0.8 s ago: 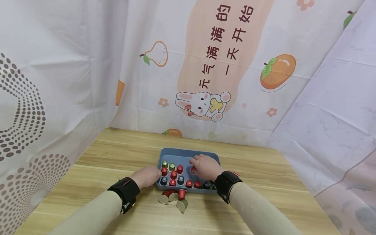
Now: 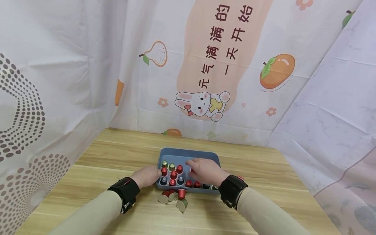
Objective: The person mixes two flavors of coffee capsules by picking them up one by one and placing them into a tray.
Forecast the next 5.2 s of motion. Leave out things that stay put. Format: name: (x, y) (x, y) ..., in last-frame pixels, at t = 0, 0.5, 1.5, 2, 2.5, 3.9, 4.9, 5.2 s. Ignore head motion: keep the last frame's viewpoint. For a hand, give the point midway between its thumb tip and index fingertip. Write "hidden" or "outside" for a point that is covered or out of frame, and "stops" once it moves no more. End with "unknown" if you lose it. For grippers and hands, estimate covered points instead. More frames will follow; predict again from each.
green coffee capsule: (182, 205) (182, 205) (182, 205) (182, 205) (182, 207) (183, 205) (186, 206) (186, 199)
right hand: (191, 170) (186, 177) (183, 200) (183, 210) (185, 213) (183, 210) (187, 212) (187, 205)

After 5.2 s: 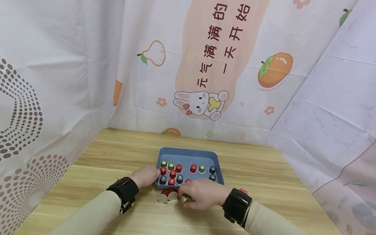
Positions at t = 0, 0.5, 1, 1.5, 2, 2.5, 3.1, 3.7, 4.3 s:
green coffee capsule: (185, 198) (185, 187) (185, 176) (186, 167) stops
right hand: (186, 204) (186, 192) (185, 182) (185, 172) (188, 168) (188, 168) (188, 169) (187, 169) (185, 164)

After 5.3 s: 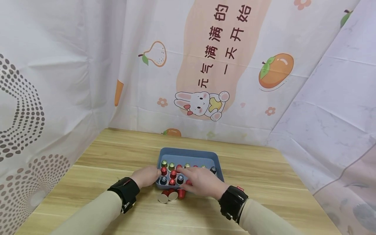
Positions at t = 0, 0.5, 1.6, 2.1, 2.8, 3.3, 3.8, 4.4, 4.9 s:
red coffee capsule: (182, 193) (182, 193) (182, 195) (185, 197) (188, 201) (188, 201) (187, 200) (188, 195) (190, 182)
right hand: (182, 180) (183, 191) (185, 200) (186, 202) (190, 205) (190, 205) (189, 204) (189, 201) (191, 187)

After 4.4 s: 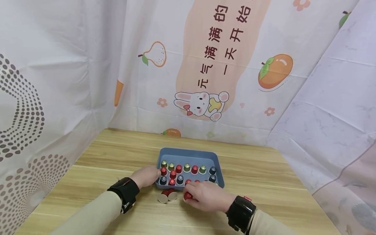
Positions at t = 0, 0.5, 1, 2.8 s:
red coffee capsule: (187, 195) (189, 182) (188, 174) (187, 174)
right hand: (189, 201) (191, 187) (189, 179) (189, 177)

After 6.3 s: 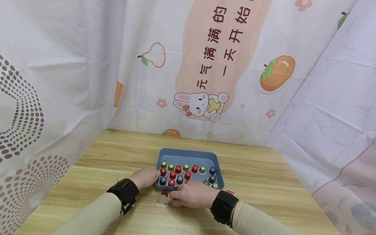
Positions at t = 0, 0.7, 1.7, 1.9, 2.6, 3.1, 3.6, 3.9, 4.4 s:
red coffee capsule: (172, 198) (177, 201) (179, 205) (179, 205) (178, 204) (177, 203) (178, 195) (180, 190) (187, 177)
right hand: (177, 206) (177, 207) (180, 210) (180, 211) (177, 208) (177, 209) (178, 201) (179, 195) (186, 182)

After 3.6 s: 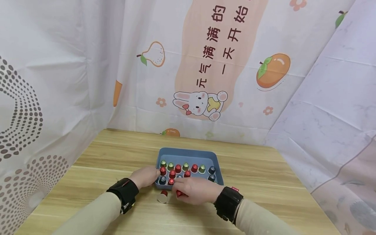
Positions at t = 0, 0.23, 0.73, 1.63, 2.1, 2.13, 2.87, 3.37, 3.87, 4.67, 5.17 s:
red coffee capsule: (180, 193) (182, 188) (188, 175) (196, 173) (195, 174) (195, 174) hidden hidden (196, 175) stops
right hand: (179, 198) (181, 193) (187, 180) (196, 175) (197, 175) (197, 175) (189, 172) (178, 183) (172, 196) (170, 203) (170, 204)

